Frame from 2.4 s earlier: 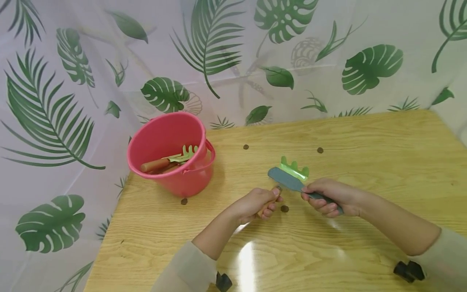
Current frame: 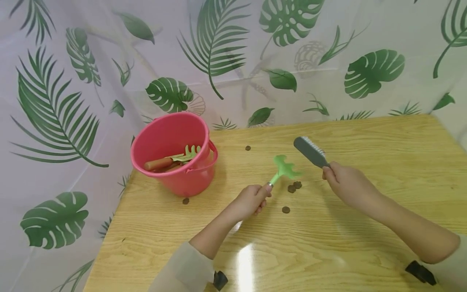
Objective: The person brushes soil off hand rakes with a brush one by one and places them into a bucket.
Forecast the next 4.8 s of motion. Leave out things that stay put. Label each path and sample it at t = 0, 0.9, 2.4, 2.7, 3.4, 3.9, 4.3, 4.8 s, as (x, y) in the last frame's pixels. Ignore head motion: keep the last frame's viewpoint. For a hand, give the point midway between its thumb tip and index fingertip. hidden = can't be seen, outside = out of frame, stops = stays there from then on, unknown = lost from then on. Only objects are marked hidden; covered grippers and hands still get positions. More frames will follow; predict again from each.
green hand rake with wooden handle: (273, 181) (274, 182) (273, 172) (274, 171) (272, 167) stops
gray-blue scrub brush: (324, 164) (329, 167) (296, 181) (301, 180) (311, 172) (313, 170) (311, 172) (319, 165)
left hand: (275, 189) (268, 181) (269, 168) (269, 169) (267, 168) stops
right hand: (323, 172) (325, 173) (296, 186) (300, 185) (311, 175) (320, 171) (320, 173) (324, 167)

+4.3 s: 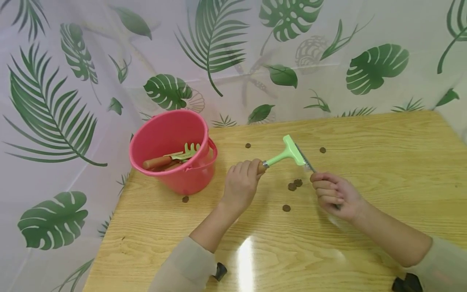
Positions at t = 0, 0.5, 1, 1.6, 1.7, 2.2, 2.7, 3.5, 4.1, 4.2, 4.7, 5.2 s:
gray-blue scrub brush: (313, 171) (321, 164) (324, 158) (314, 165) (309, 169) (298, 177) (296, 180) (310, 172) (315, 166) (315, 166) (313, 168) (318, 167)
right hand: (322, 172) (326, 165) (325, 160) (313, 168) (310, 171) (300, 180) (297, 184) (308, 177) (320, 168) stops

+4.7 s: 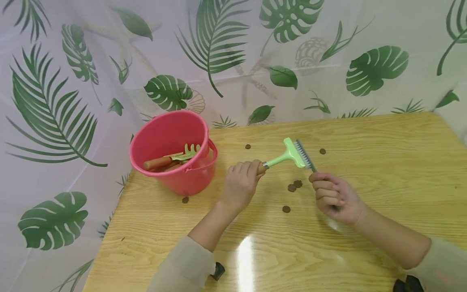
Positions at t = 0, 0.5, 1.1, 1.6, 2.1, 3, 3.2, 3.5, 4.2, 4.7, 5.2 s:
green hand rake with wooden handle: (270, 163) (268, 163) (268, 165) (273, 164) (271, 168) (273, 168) (272, 168) (269, 167) (269, 165) (270, 160) (260, 153)
gray-blue scrub brush: (313, 170) (318, 168) (317, 166) (308, 170) (293, 178) (307, 174) (309, 172) (311, 170) (312, 167) (311, 168) (318, 169)
left hand: (266, 166) (265, 165) (264, 166) (268, 166) (270, 166) (268, 169) (266, 169) (264, 169) (264, 167) (267, 165) (258, 160)
right hand: (323, 172) (321, 169) (317, 168) (305, 175) (292, 183) (304, 178) (307, 177) (309, 172) (318, 168) (319, 169) (319, 172)

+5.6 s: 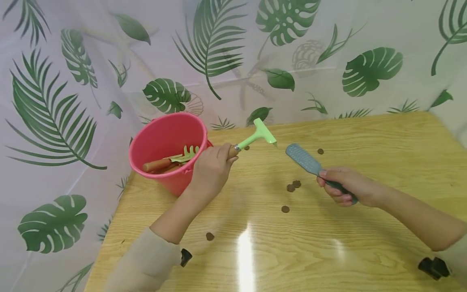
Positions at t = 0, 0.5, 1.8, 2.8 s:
green hand rake with wooden handle: (241, 145) (212, 144) (166, 141) (176, 151)
gray-blue scrub brush: (320, 172) (335, 163) (361, 158) (369, 169)
left hand: (241, 152) (214, 151) (172, 152) (182, 158)
right hand: (322, 177) (336, 169) (355, 162) (362, 172)

